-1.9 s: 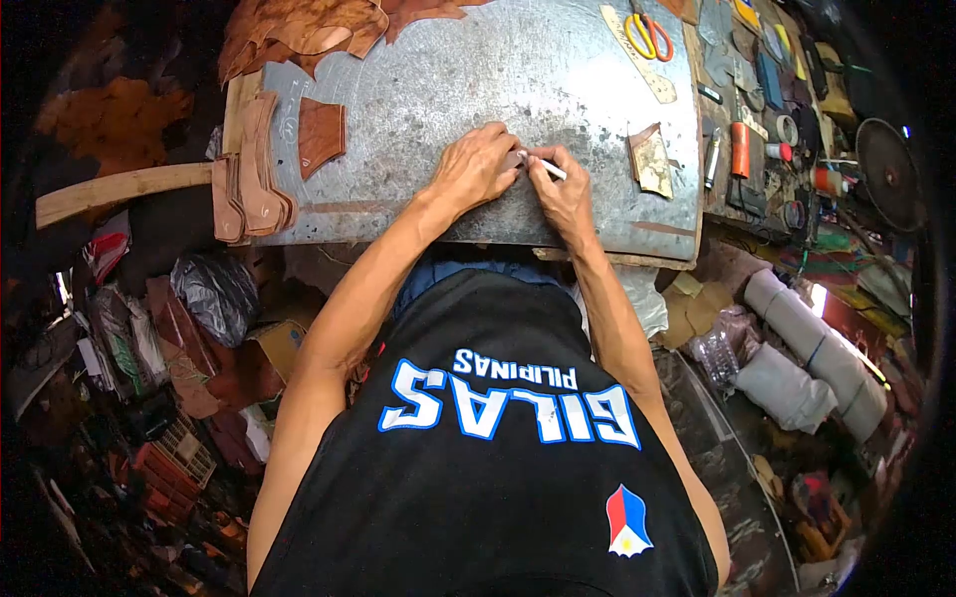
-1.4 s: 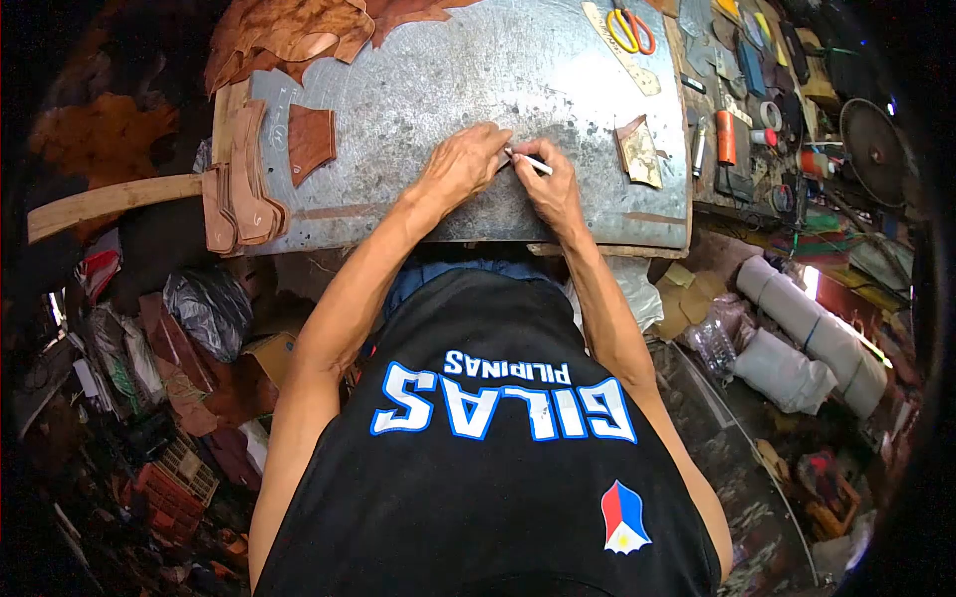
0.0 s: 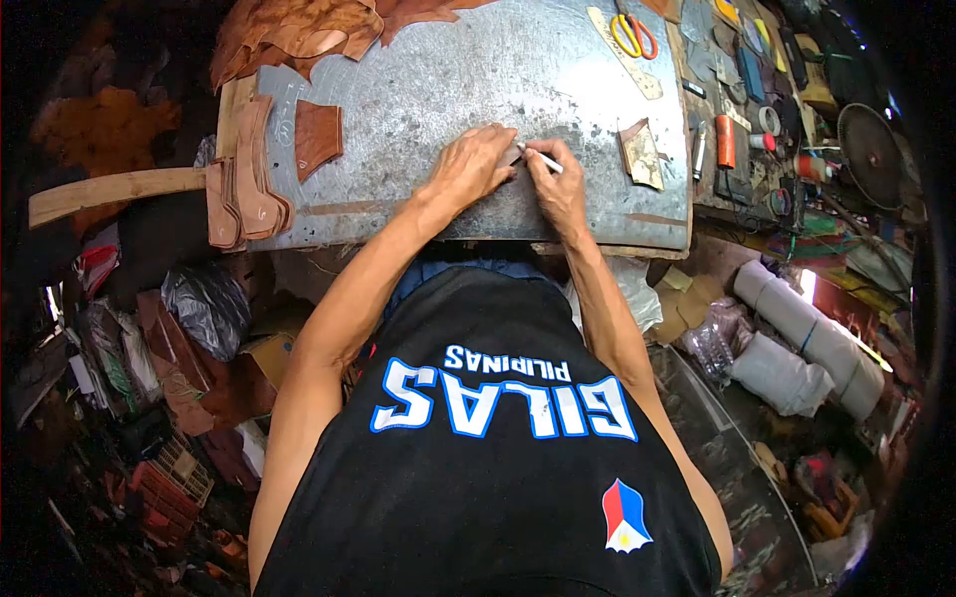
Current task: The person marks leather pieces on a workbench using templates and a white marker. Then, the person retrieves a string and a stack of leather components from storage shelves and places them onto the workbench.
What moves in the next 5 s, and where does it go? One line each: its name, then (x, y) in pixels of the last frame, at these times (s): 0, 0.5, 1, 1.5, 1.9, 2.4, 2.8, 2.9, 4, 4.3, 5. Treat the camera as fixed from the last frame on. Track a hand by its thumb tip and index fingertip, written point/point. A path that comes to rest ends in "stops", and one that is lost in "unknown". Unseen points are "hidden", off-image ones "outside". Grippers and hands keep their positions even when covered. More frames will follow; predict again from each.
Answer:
white marker pen: (544, 158) (538, 164) (568, 161) (591, 162) outside outside outside outside (550, 168) (530, 162) (549, 171)
left hand: (511, 165)/(513, 131) (499, 151)/(516, 129) (506, 165)/(512, 130) (506, 158)/(510, 112) (506, 154)/(505, 94) (504, 155)/(512, 102) (502, 155)/(517, 132) stops
right hand: (532, 152)/(529, 150) (525, 159)/(523, 157) (554, 149)/(548, 146) (572, 146)/(556, 138) unknown

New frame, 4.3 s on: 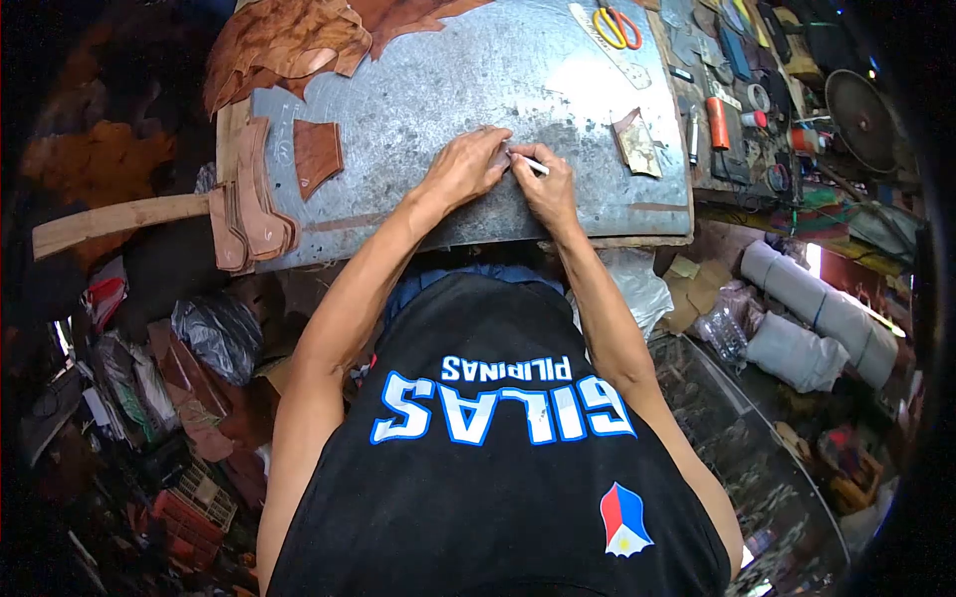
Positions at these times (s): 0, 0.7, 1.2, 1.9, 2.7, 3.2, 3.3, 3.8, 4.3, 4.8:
white marker pen: (529, 161) (548, 168) (533, 171) (546, 167) (542, 167) (535, 165) (532, 166) (548, 171) (536, 172) (528, 166)
right hand: (516, 157)/(514, 153) (534, 162)/(534, 161) (519, 165)/(520, 162) (535, 163)/(534, 158) (531, 162)/(534, 157) (523, 160)/(522, 157) (519, 162)/(518, 159) (535, 165)/(533, 166) (524, 168)/(522, 166) (520, 163)/(521, 156)

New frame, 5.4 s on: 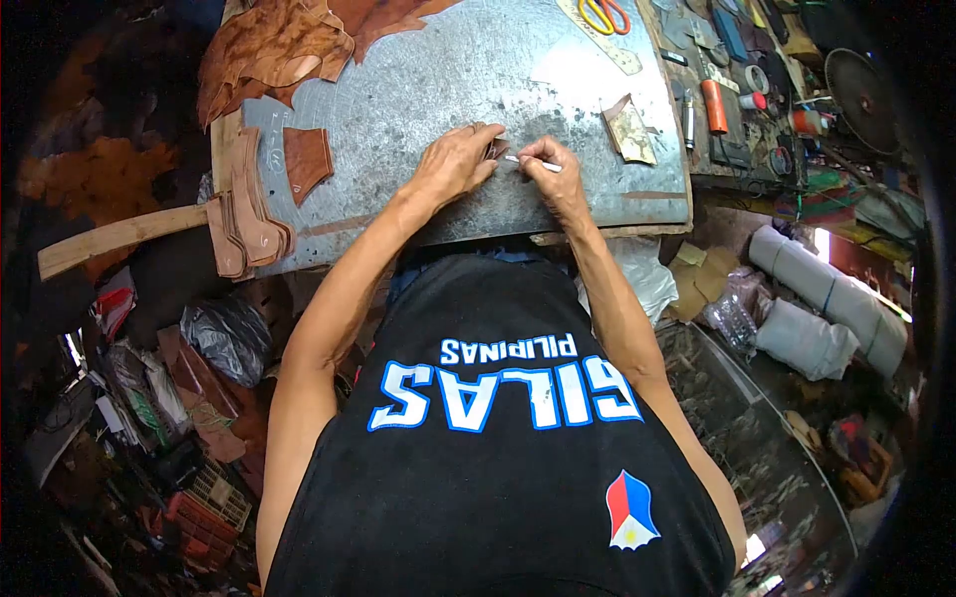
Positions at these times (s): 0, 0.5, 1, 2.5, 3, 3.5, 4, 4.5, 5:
white marker pen: (536, 163) (521, 167) (518, 159) (553, 153) (544, 142) (472, 138) (450, 169) (478, 185) (538, 194)
stack of brown leather pieces: (494, 151) (494, 154) (492, 153) (486, 152) (472, 163) (334, 141) (312, 149) (304, 150) (303, 147)
left hand: (491, 164)/(500, 129) (488, 158)/(506, 127) (487, 155)/(500, 128) (478, 159)/(485, 113) (458, 169)/(439, 149) (326, 145)/(316, 136) (305, 156)/(300, 153) (312, 152)/(284, 151) (327, 143)/(304, 141)
right hand: (526, 160)/(523, 159) (511, 158)/(513, 155) (507, 157)/(509, 153) (547, 144)/(538, 144) (556, 125)/(547, 137) (442, 130)/(441, 118) (424, 169)/(422, 162) (459, 184)/(453, 177) (517, 188)/(507, 181)

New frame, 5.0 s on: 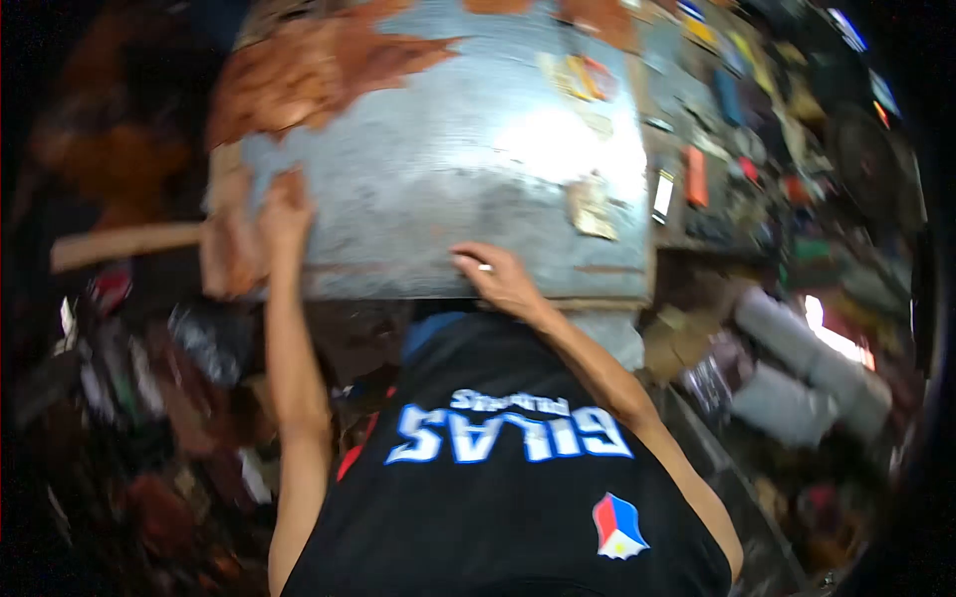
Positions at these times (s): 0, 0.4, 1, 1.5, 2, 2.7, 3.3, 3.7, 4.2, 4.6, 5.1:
white marker pen: (482, 267) hidden hidden hidden hidden (593, 197) hidden hidden hidden hidden hidden
second stack of brown leather pieces: hidden (581, 192) (581, 192) (594, 204) (596, 205) (471, 218) (483, 214) (510, 195) (500, 195) (501, 196) (493, 203)
worn beige angular template: (592, 209) (591, 202) (597, 206) (673, 111) (672, 62) (672, 62) (672, 62) (672, 62) hidden hidden hidden
grey metal angular template: hidden hidden hidden hidden hidden (577, 212) (539, 125) (538, 130) (670, 40) stops
long curved beige template: (577, 99) (577, 99) (577, 99) (577, 99) (577, 99) (577, 99) (577, 99) (577, 99) (577, 99) (572, 94) (598, 138)
left hand: (309, 190)/(290, 184) (308, 201)/(279, 196) (560, 199)/(560, 173) (580, 199)/(582, 165) (582, 199)/(576, 178) (453, 211)/(449, 190) (476, 207)/(472, 191) (510, 180)/(500, 145) (495, 186)/(497, 176) (495, 188)/(495, 178) (480, 191)/(477, 180)
right hand: (461, 261)/(456, 251) (580, 220)/(608, 193) (592, 227)/(611, 192) (671, 123)/(692, 109) (627, 166)/(631, 157) (582, 201)/(587, 193) (544, 134)/(564, 121) (551, 122)/(564, 116) (674, 55)/(662, 60) (589, 129)/(599, 119) (627, 169)/(636, 145)

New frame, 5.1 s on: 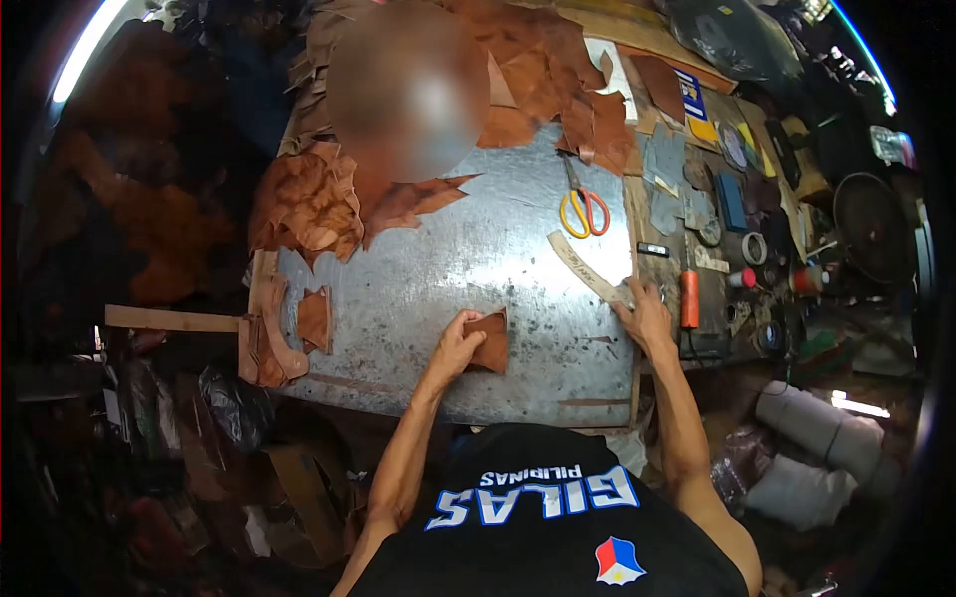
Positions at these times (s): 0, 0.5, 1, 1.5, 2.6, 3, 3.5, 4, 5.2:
white marker pen: hidden hidden hidden hidden hidden hidden (544, 366) (478, 379) (468, 370)
second stack of brown leather pieces: (487, 342) (437, 353) (461, 332) (455, 340) (459, 355) (466, 354) (445, 355) (438, 367) (441, 368)
long curved beige template: (590, 275) (664, 178) (648, 152) (648, 152) (648, 152) (648, 152) (648, 152) (648, 152) hidden
left hand: (476, 333)/(475, 321) (427, 350)/(426, 323) (455, 330)/(450, 307) (438, 341)/(443, 322) (448, 357)/(448, 344) (458, 359)/(455, 344) (439, 351)/(444, 333) (433, 362)/(430, 347) (444, 371)/(448, 344)
right hand: (615, 304)/(626, 279) (700, 209)/(696, 210) (474, 349)/(477, 337) (475, 356)/(469, 340) (479, 368)/(471, 347) (482, 365)/(489, 341) (534, 354)/(530, 345) (468, 374)/(469, 369) (458, 366)/(461, 362)

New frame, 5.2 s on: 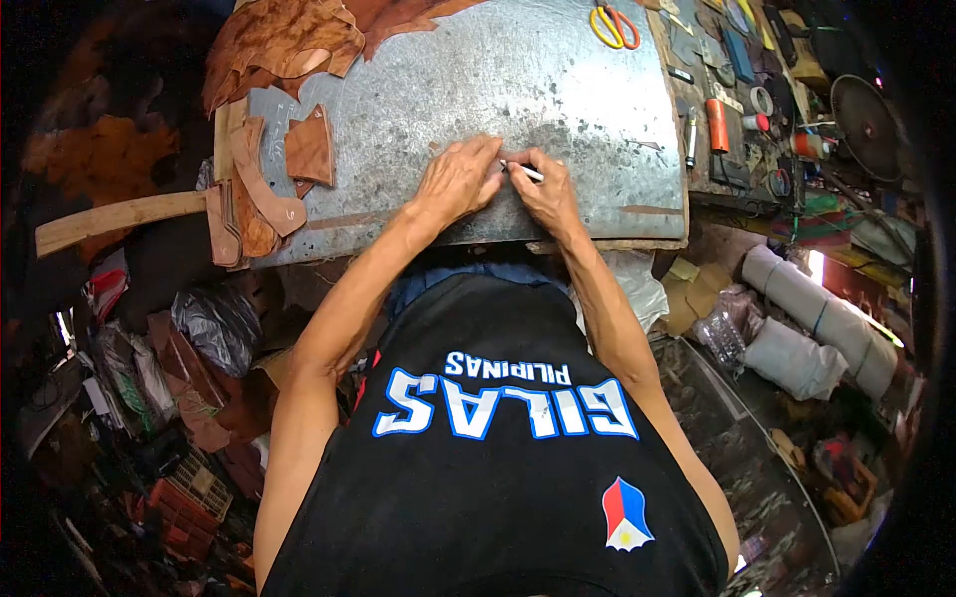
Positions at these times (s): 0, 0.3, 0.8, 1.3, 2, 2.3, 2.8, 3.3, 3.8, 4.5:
white marker pen: (524, 170) (528, 169) (538, 167) (541, 162) (538, 166) (523, 170) (549, 180) hidden hidden hidden
second stack of brown leather pieces: (493, 170) (490, 171) (498, 161) (496, 165) (495, 160) (492, 165) (480, 165) (489, 160) (485, 164) (467, 163)
left hand: (496, 174)/(500, 138) (488, 167)/(495, 133) (493, 170)/(495, 131) (493, 174)/(498, 141) (491, 166)/(499, 136) (483, 161)/(497, 128) (459, 172)/(450, 140) (461, 162)/(454, 150) (486, 171)/(468, 160) (458, 167)/(456, 153)
right hand: (513, 165)/(513, 162) (516, 164)/(515, 164) (526, 160)/(523, 163) (527, 160)/(523, 164) (526, 157)/(524, 160) (514, 163)/(518, 161) (564, 127)/(549, 159) (486, 122)/(480, 113) (491, 157)/(472, 131) (477, 164)/(477, 151)

